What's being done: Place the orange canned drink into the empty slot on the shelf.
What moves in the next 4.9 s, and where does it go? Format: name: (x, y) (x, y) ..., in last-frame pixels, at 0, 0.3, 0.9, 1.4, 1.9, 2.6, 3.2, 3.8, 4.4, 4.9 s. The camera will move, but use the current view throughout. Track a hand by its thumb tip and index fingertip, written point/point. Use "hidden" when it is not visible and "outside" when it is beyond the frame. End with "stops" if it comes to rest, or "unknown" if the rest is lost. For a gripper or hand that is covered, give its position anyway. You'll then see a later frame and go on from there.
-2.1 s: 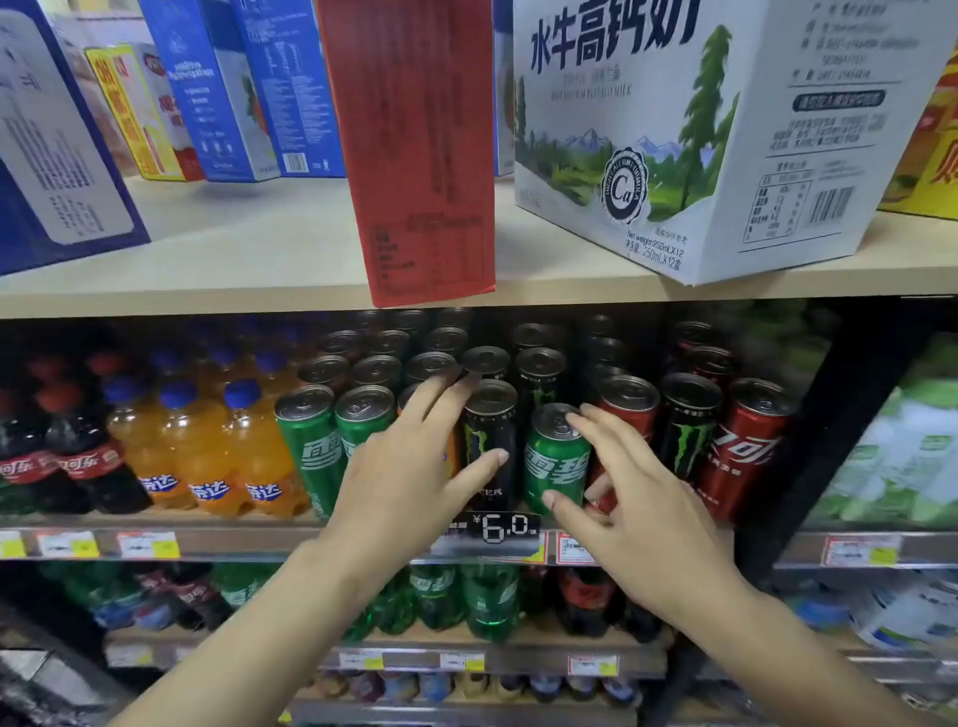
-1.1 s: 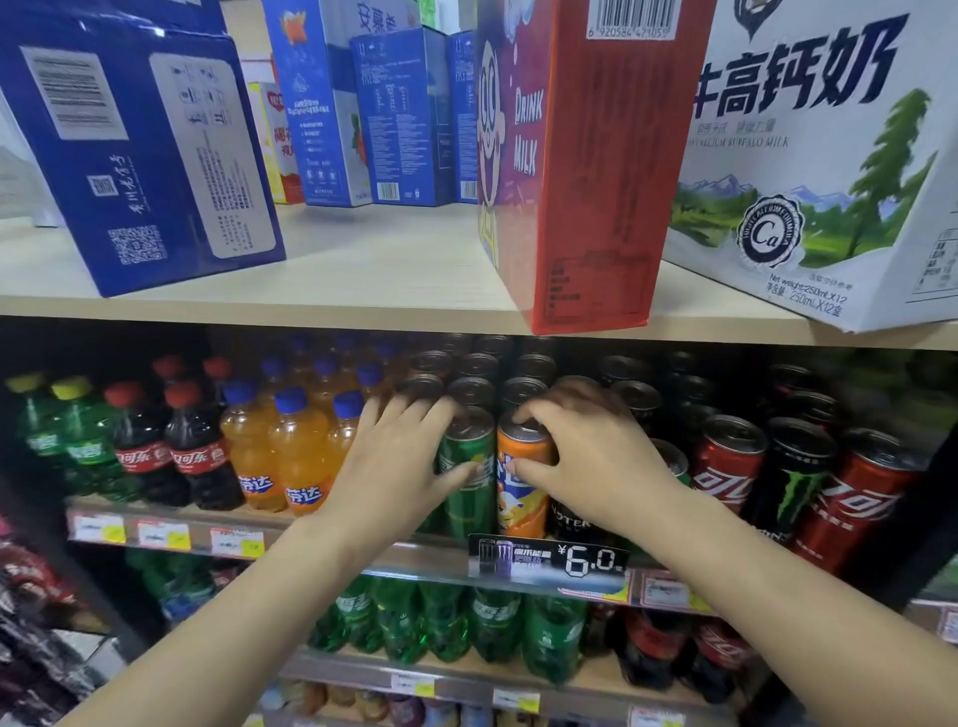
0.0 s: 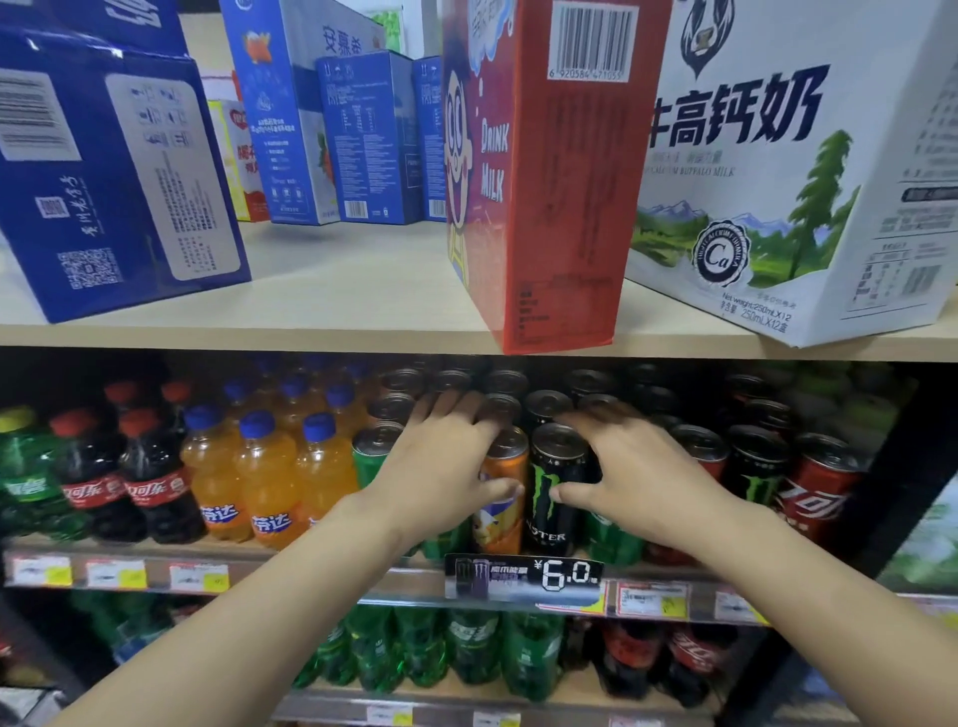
orange Fanta can: (501, 492) (501, 492) (501, 492) (501, 492) (501, 492) (503, 490) (511, 482) (593, 541) (644, 555) (614, 548)
green Sprite can: (446, 532) (446, 532) (446, 532) (446, 532) (446, 532) (446, 532) (446, 532) (443, 495) (499, 489) (510, 490)
left hand: (525, 482)/(511, 412) (527, 480)/(514, 410) (475, 491)/(451, 398) (414, 490)/(393, 426) (433, 474)/(425, 431) (413, 492)/(386, 422) (449, 482)/(429, 430) (470, 472)/(437, 428) (519, 474)/(485, 428) (536, 481)/(499, 424)
right hand: (545, 488)/(543, 402) (551, 485)/(553, 407) (584, 484)/(584, 418) (514, 479)/(518, 409) (470, 475)/(490, 423) (476, 484)/(498, 422) (494, 481)/(521, 433) (591, 541)/(638, 489) (665, 559)/(713, 516) (618, 538)/(686, 506)

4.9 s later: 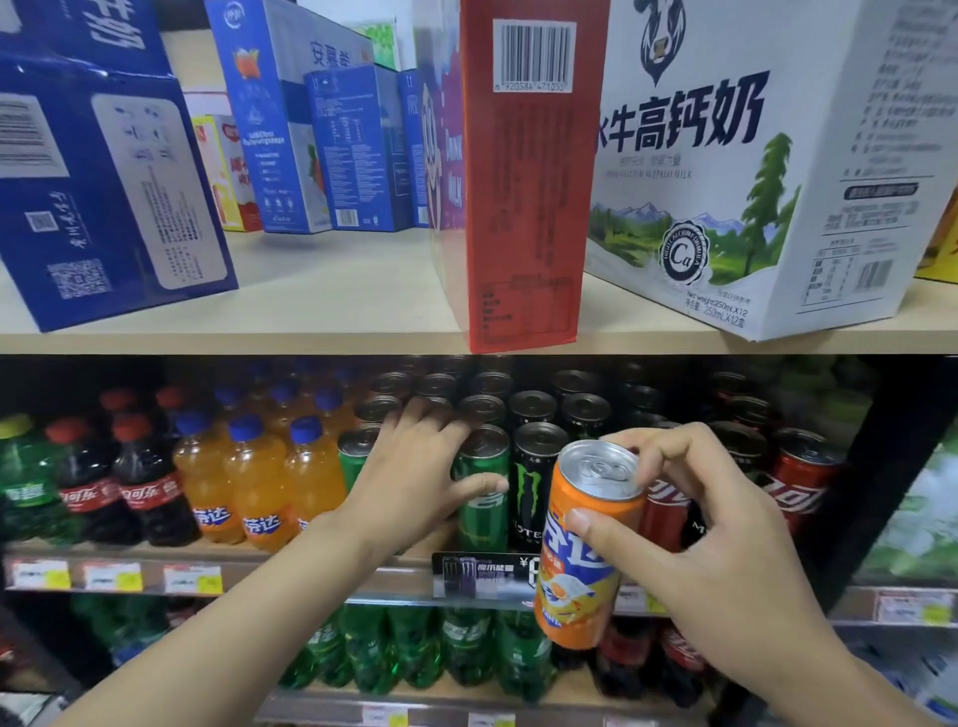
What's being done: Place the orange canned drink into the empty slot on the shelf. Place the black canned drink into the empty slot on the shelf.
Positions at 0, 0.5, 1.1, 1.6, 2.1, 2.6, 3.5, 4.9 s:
orange Fanta can: (587, 543) (475, 531) (461, 508) (437, 526) (386, 504) (332, 482) (350, 491) (383, 475)
green Sprite can: (484, 487) (479, 462) stops
green Sprite can: (356, 459) (369, 497) (412, 488) (404, 490) (419, 478) (434, 467) stops
left hand: (511, 478)/(478, 424) (395, 467)/(353, 423) (438, 468)/(414, 412) (435, 465)/(424, 414) (345, 427)/(349, 402) (235, 429)/(255, 415) (297, 457)/(316, 436) (620, 511)/(599, 445)
right hand: (575, 528)/(639, 496) (464, 509)/(524, 472) (450, 484)/(513, 453) (427, 504)/(488, 472) (376, 489)/(423, 462) (323, 473)/(348, 455) (328, 470)/(367, 438) (712, 487)/(722, 410)

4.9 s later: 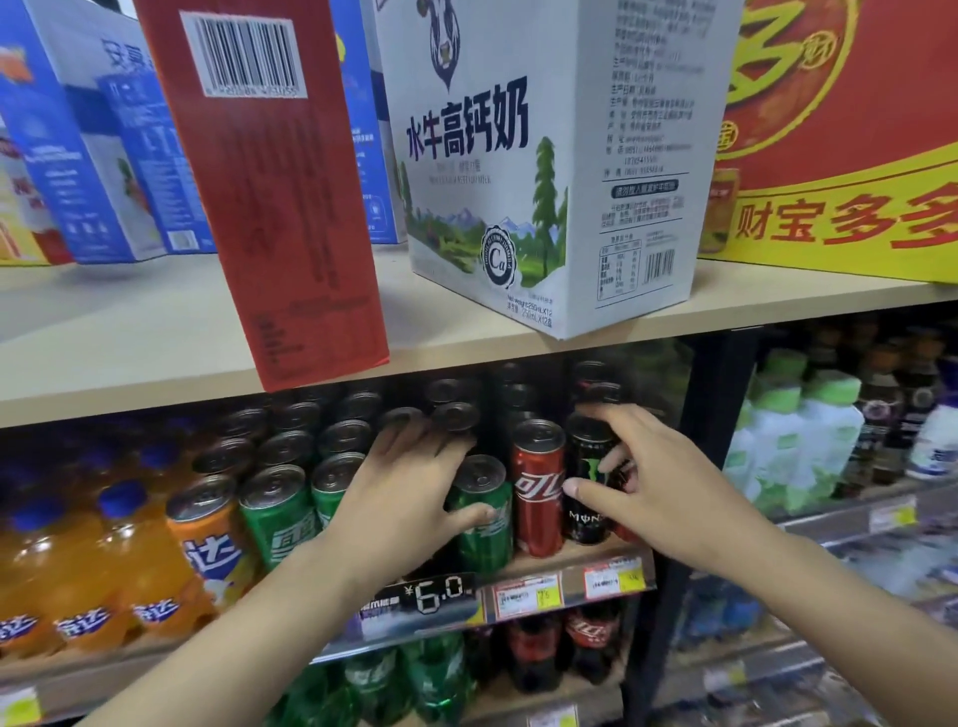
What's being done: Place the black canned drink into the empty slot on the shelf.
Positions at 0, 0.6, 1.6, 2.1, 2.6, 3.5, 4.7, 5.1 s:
black Monster can: (588, 480) (588, 480) (590, 477) (596, 482) (619, 559) (638, 579) (601, 542) (596, 549)
red Coca-Cola can: (539, 487) (539, 487) (545, 491) (530, 477) (561, 443) (593, 473) (592, 441) (592, 441)
green Sprite can: (484, 514) (484, 514) (484, 514) (484, 514) (484, 514) (484, 514) (528, 499) (535, 505)
left hand: (490, 520)/(468, 455) (517, 487)/(496, 425) (564, 484)/(551, 440) (539, 453)/(532, 403) (576, 421)/(566, 391) (612, 461)/(595, 428) (522, 500)/(540, 438) (537, 507)/(556, 443)
right hand: (563, 482)/(570, 404) (577, 476)/(560, 388) (588, 463)/(559, 392) (586, 473)/(582, 394) (609, 563)/(653, 486) (619, 588)/(677, 519) (585, 541)/(656, 495) (576, 547)/(647, 504)

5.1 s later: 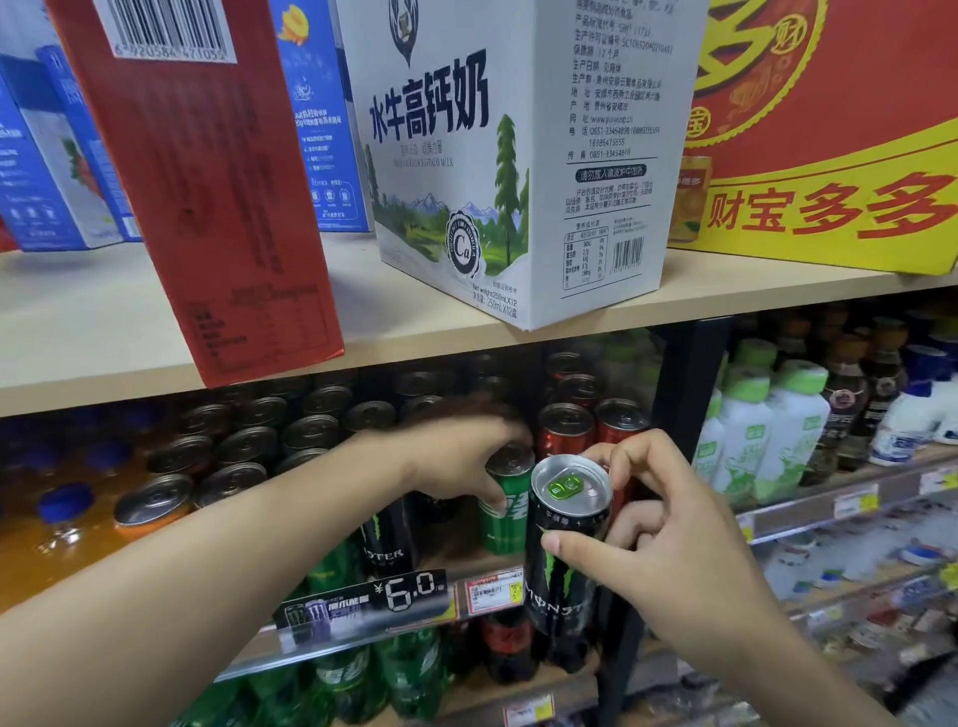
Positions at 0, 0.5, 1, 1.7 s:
black Monster can: (564, 544) (543, 549) (436, 515) (438, 497)
green Sprite can: (507, 499) (500, 495) (491, 518) (491, 518)
left hand: (510, 501)/(530, 436) (499, 493)/(517, 420) (286, 475)/(312, 468) (252, 529)/(283, 520)
right hand: (542, 543)/(614, 499) (521, 547)/(594, 510) (426, 507)/(431, 403) (425, 484)/(434, 423)

